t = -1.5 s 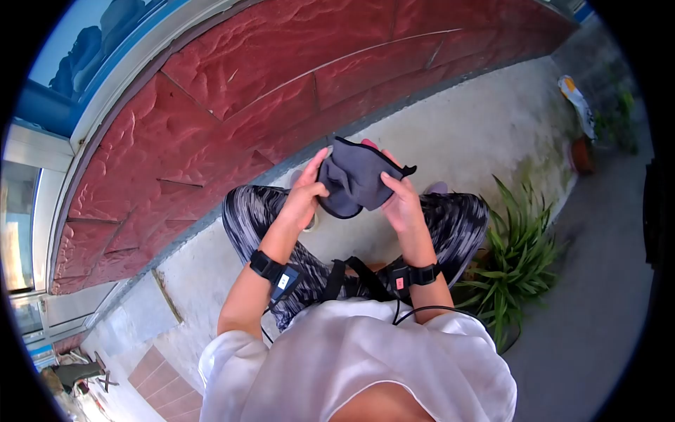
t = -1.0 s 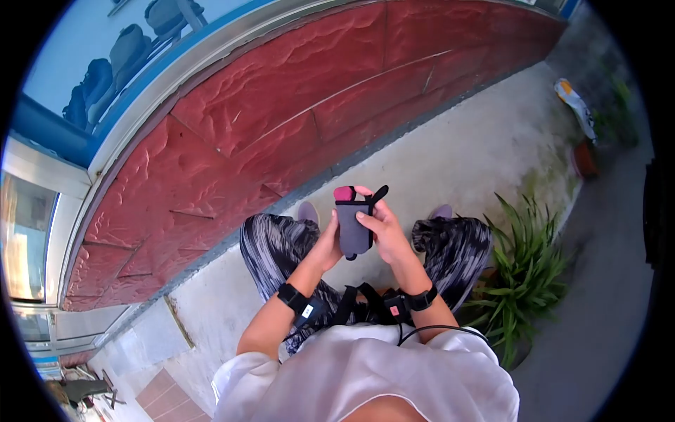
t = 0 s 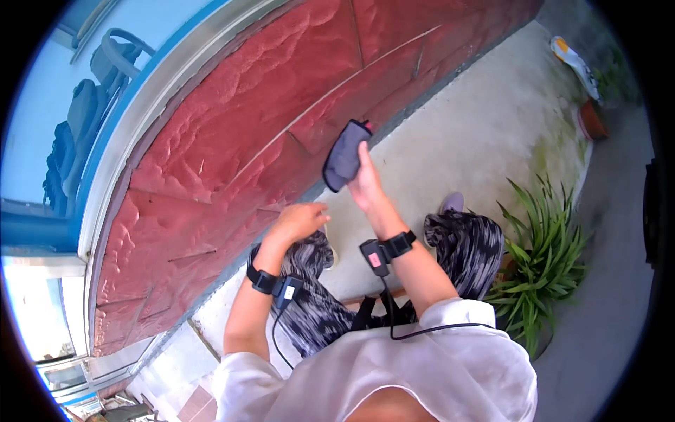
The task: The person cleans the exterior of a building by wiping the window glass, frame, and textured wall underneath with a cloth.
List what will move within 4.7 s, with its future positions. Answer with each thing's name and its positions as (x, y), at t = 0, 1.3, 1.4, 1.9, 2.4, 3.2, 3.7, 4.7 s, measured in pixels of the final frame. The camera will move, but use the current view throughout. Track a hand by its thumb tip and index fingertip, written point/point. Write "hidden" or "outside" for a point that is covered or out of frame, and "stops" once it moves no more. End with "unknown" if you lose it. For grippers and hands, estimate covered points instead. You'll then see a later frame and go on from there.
gray and pink cleaning cloth: (346, 155) (337, 144) (353, 129) (420, 93) (399, 117) (372, 130) (299, 192) (346, 161)
left hand: (326, 215)/(324, 205) (316, 210)/(311, 206) (318, 205)/(315, 201) (336, 204)/(331, 193) (347, 203)/(341, 190) (334, 199)/(326, 188) (310, 201)/(303, 195) (298, 204)/(293, 200)
right hand: (365, 141)/(344, 141) (337, 139)/(349, 141) (355, 119)/(363, 122) (430, 81)/(420, 84) (407, 107)/(400, 108) (377, 121)/(376, 123) (312, 175)/(298, 177) (355, 145)/(344, 143)

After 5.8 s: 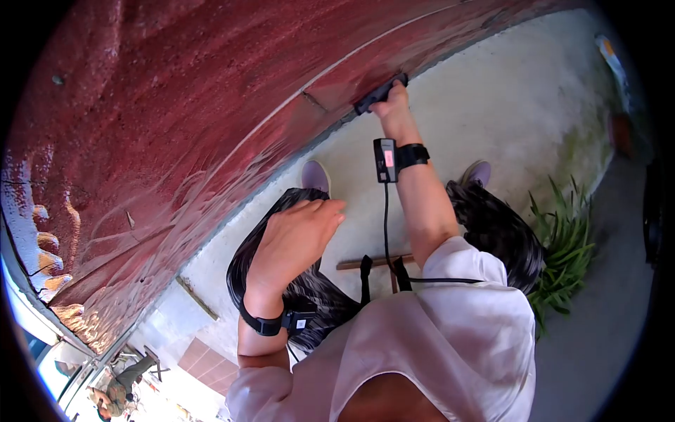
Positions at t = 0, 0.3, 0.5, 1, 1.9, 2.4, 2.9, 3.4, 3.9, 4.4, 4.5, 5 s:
gray and pink cleaning cloth: (380, 94) (372, 94) (304, 142) (387, 187) (402, 214) (439, 253) (501, 248) (509, 215) (455, 236) (465, 222) (467, 227) (451, 260)
left hand: (340, 218)/(338, 204) (345, 213)/(343, 203) (335, 191)/(337, 170) (322, 177)/(308, 145) (413, 224)/(403, 209) (435, 286)/(452, 253) (269, 299)/(250, 284) (309, 305)/(299, 286) (320, 269)/(322, 251) (339, 260)/(344, 252) (339, 267)/(344, 259) (353, 301)/(357, 291)
right hand: (394, 76)/(378, 75) (383, 75)/(384, 71) (309, 129)/(308, 124) (428, 175)/(397, 164) (477, 212)/(477, 183) (461, 218)/(433, 211) (545, 237)/(525, 218) (558, 197)/(530, 171) (474, 210)/(441, 215) (481, 203)/(453, 204) (483, 202)/(455, 205) (469, 240)/(443, 246)

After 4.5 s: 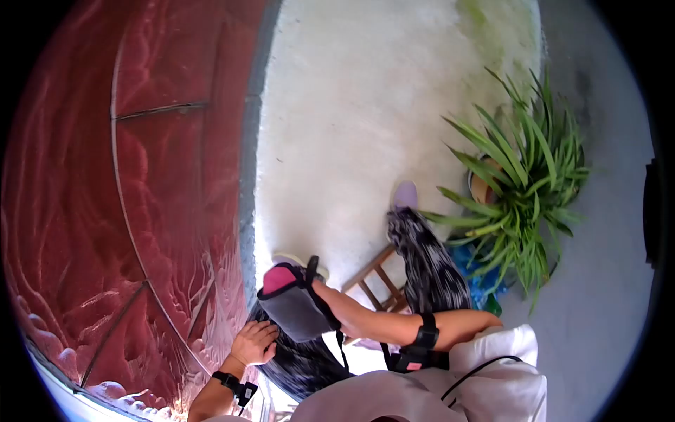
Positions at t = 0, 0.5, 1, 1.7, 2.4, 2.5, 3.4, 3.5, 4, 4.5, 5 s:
gray and pink cleaning cloth: (296, 304) (312, 320) (355, 354) hidden hidden hidden hidden hidden hidden hidden hidden
left hand: (274, 337)/(276, 329) (301, 346)/(302, 337) outside/(275, 405) (123, 400)/(135, 378) unknown
right hand: (304, 270)/(287, 285) (319, 297)/(304, 310) (439, 314)/(380, 312) unknown

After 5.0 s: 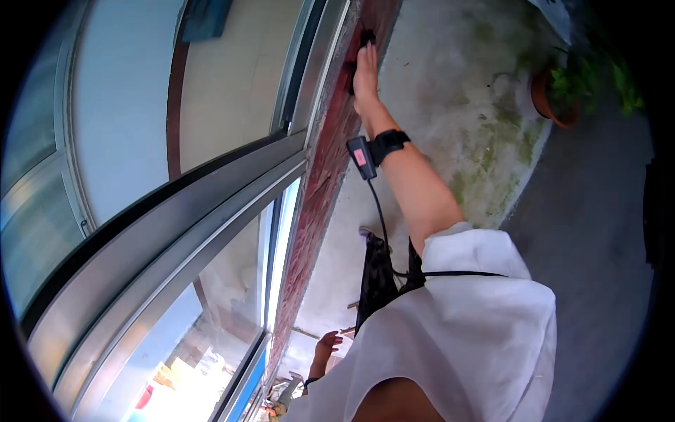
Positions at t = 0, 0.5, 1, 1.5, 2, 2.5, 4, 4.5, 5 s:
gray and pink cleaning cloth: (359, 61) (355, 63) (330, 168) (307, 199) (349, 86) (336, 144) (315, 210) (321, 205) (349, 119)
left hand: (332, 332)/(336, 329) (338, 332)/(343, 330) (337, 327)/(341, 326) (331, 340)/(337, 338) (331, 335)/(334, 331) (334, 331)/(338, 327) (332, 337)/(335, 333) (334, 333)/(337, 329) (346, 328)/(351, 325)
right hand: (364, 59)/(368, 52) (361, 35)/(372, 27) (333, 163)/(335, 161) (303, 216)/(310, 193) (347, 66)/(353, 52) (331, 151)/(340, 134) (319, 198)/(325, 186) (331, 184)/(320, 186) (355, 110)/(350, 112)

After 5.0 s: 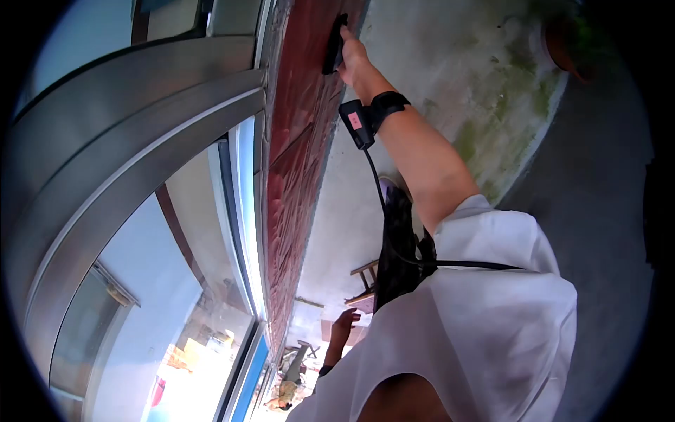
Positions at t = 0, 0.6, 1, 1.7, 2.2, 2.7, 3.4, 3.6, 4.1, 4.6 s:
gray and pink cleaning cloth: (334, 44) (318, 119) (339, 47) (301, 195) (311, 278) (337, 319) (494, 188) (495, 138) outside outside
left hand: (351, 312)/(356, 307) (346, 315)/(351, 310) (352, 315)/(357, 310) (350, 317)/(355, 312) (324, 305)/(328, 293) (316, 318)/(321, 293) (521, 246)/(518, 211) (467, 251)/(457, 219) (378, 255)/(381, 250) (423, 220)/(421, 212)
right hand: (342, 30)/(335, 37) (325, 102)/(317, 107) (341, 34)/(344, 38) (303, 185)/(302, 178) (335, 264)/(311, 272) (371, 316)/(326, 315) (500, 142)/(464, 159) (520, 87)/(485, 94) outside unknown

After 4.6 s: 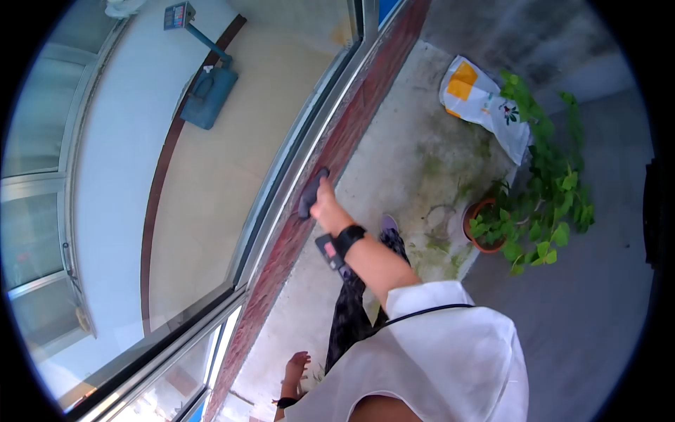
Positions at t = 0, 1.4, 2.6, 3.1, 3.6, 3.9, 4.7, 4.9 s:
gray and pink cleaning cloth: (311, 194) (359, 115) (275, 255) (290, 244) (337, 162) (339, 160) (298, 236) (302, 230)
left hand: (304, 353)/(306, 350) (327, 339)/(329, 338) (300, 381)/(303, 379) (307, 381)/(301, 374) (327, 355)/(316, 346) (332, 345)/(322, 336) (312, 372)/(307, 366) (314, 368)/(309, 363)
right hand: (322, 173)/(313, 176) (364, 99)/(364, 101) (275, 251)/(287, 239) (296, 230)/(297, 227) (342, 148)/(341, 149) (341, 150)/(339, 149) (304, 228)/(301, 223) (302, 225)/(305, 221)

